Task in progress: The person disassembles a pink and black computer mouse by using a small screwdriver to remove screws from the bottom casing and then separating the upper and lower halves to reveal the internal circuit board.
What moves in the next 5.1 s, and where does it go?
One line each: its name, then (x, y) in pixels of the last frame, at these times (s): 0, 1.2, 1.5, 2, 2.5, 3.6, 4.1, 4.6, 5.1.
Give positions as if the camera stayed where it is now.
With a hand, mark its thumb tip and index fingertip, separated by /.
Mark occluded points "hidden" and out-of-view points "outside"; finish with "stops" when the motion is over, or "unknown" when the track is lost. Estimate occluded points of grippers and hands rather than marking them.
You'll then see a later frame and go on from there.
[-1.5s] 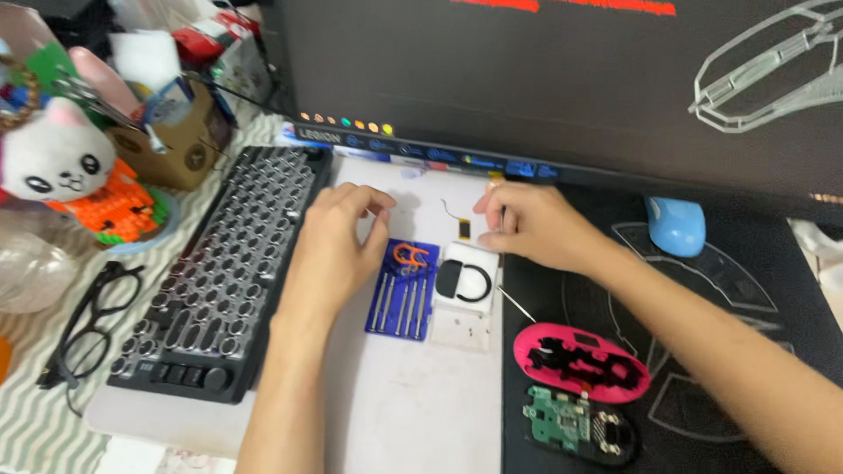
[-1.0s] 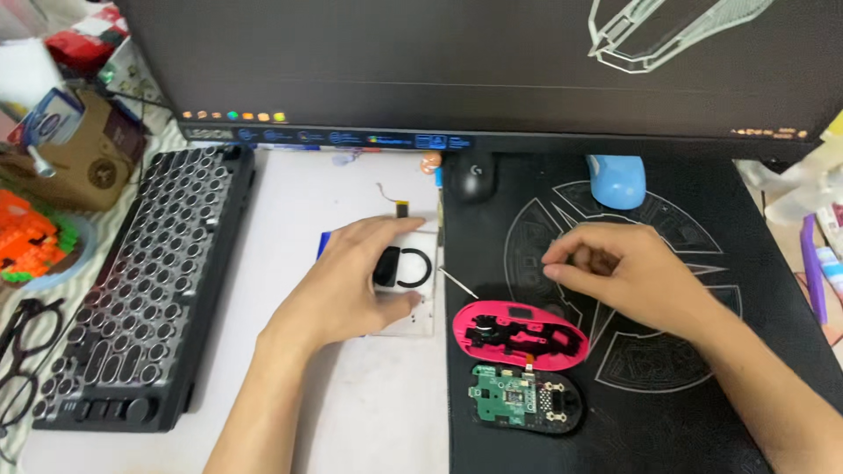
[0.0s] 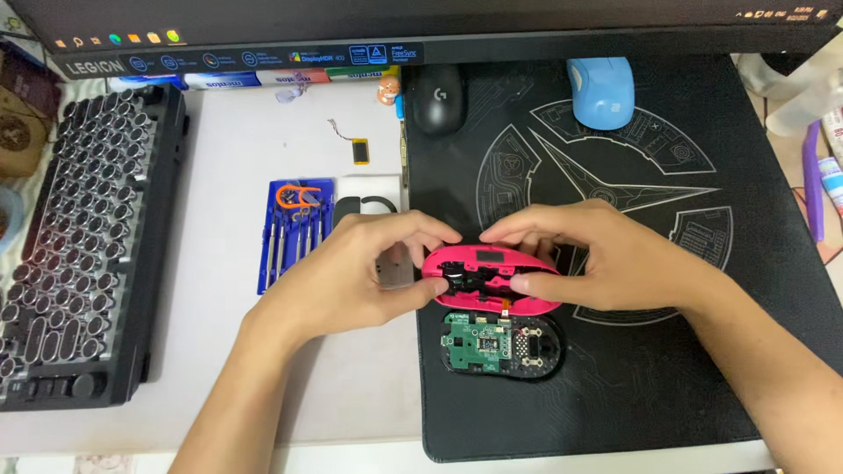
pink mouse top shell: (491, 278) (503, 265) (503, 262) (498, 247) (499, 247) (496, 253) (495, 248) (490, 224) (486, 224)
black mouse base with green circuit board: (501, 345) (501, 345) (504, 331) (498, 312) stops
left hand: (444, 285)/(461, 251) (445, 278)/(460, 255) (444, 274)/(454, 255) (442, 264)/(450, 243) (444, 290)/(452, 229) (449, 319)/(457, 212) (449, 323)/(457, 213) (461, 287)/(452, 211) (444, 243)/(439, 206)
right hand: (513, 286)/(482, 242) (555, 396)/(545, 326) (540, 380)/(536, 324) (541, 359)/(532, 298) (496, 361)/(503, 291) (498, 357)/(509, 300) (500, 355)/(519, 308) (549, 307)/(568, 282) (548, 269)/(542, 249)

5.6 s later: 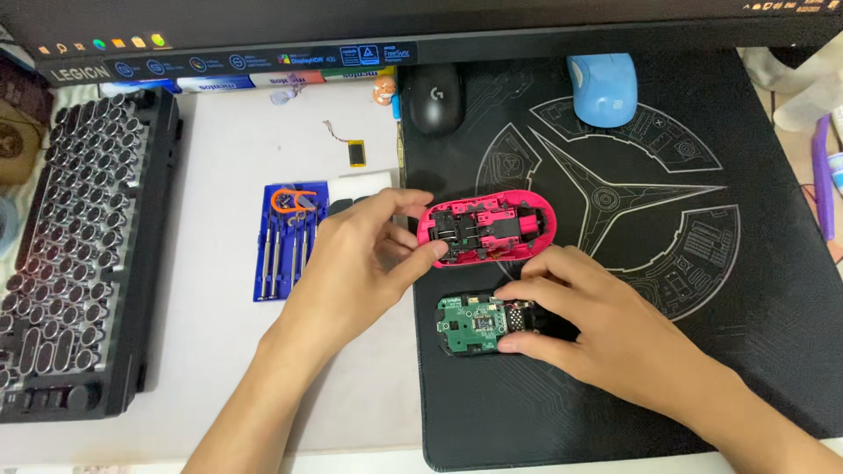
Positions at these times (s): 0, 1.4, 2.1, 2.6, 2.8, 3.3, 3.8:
pink mouse top shell: (486, 229) (500, 239) (499, 231) (480, 228) (471, 251) (465, 261) (469, 267)
black mouse base with green circuit board: (493, 323) (492, 343) stops
left hand: (439, 248)/(435, 203) (444, 252)/(437, 194) (434, 230)/(422, 175) (406, 208)/(493, 183) (416, 214)/(486, 199) (430, 220)/(469, 210) (481, 279)/(487, 208)
right hand: (505, 348)/(497, 298) (540, 219)/(521, 213) (562, 206)/(527, 197) (485, 311)/(524, 224) (479, 325)/(503, 240) (487, 336)/(503, 236) (503, 332)/(503, 231)

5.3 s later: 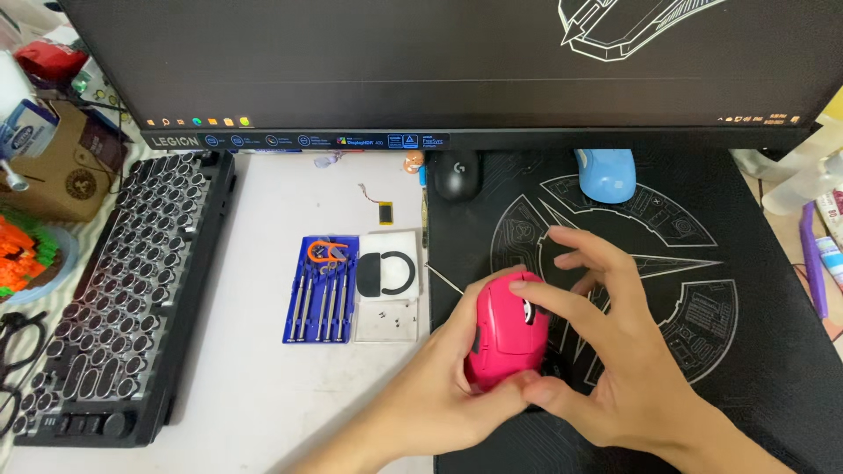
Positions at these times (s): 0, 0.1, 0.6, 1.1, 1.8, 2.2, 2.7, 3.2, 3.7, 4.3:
pink mouse top shell: (508, 330) (510, 333) (509, 298) (509, 301) (498, 316) (498, 317) (487, 290) (487, 291) (494, 302) (303, 214)
left hand: (533, 377)/(527, 272) (506, 352)/(522, 261) (535, 357)/(480, 237) (507, 318)/(507, 278) (510, 325)/(503, 290) (506, 331)/(499, 290) (479, 319)/(482, 251) (486, 320)/(485, 256) (498, 330)/(494, 264) (292, 229)/(319, 187)
right hand: (528, 384)/(520, 291) (531, 377)/(525, 284) (550, 315)/(551, 245) (551, 317)/(549, 246) (541, 325)/(535, 253) (542, 331)/(538, 257) (532, 338)/(537, 260) (530, 340)/(528, 271) (540, 337)/(537, 281) (527, 288)/(518, 277)

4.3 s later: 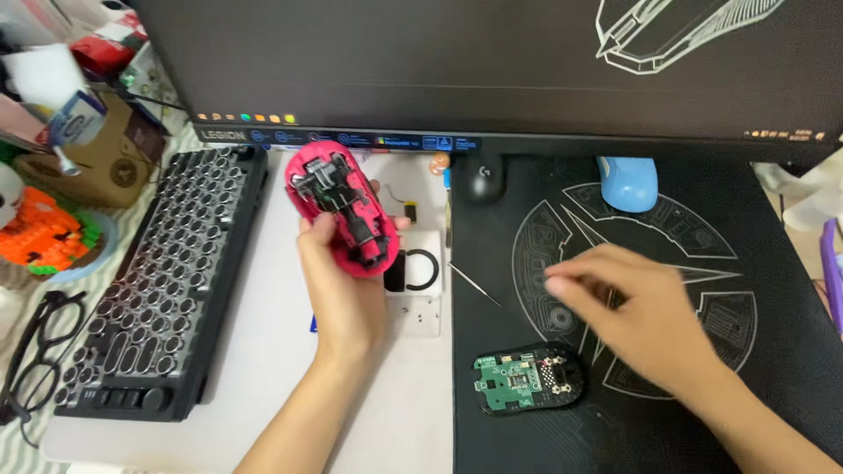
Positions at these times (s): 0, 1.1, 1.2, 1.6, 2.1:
pink mouse top shell: (341, 208) (426, 285) (422, 287) (415, 287) (414, 287)
small silver screwdriver: (474, 284) (481, 316) (477, 317) (465, 333) (464, 332)
left hand: (331, 221)/(356, 184) (374, 240)/(453, 234) (370, 241)/(449, 236) (360, 248)/(446, 240) (359, 250)/(446, 244)
right hand: (551, 289)/(542, 278) (469, 325)/(474, 311) (465, 323)/(463, 311) (463, 335)/(453, 321) (464, 337)/(450, 320)

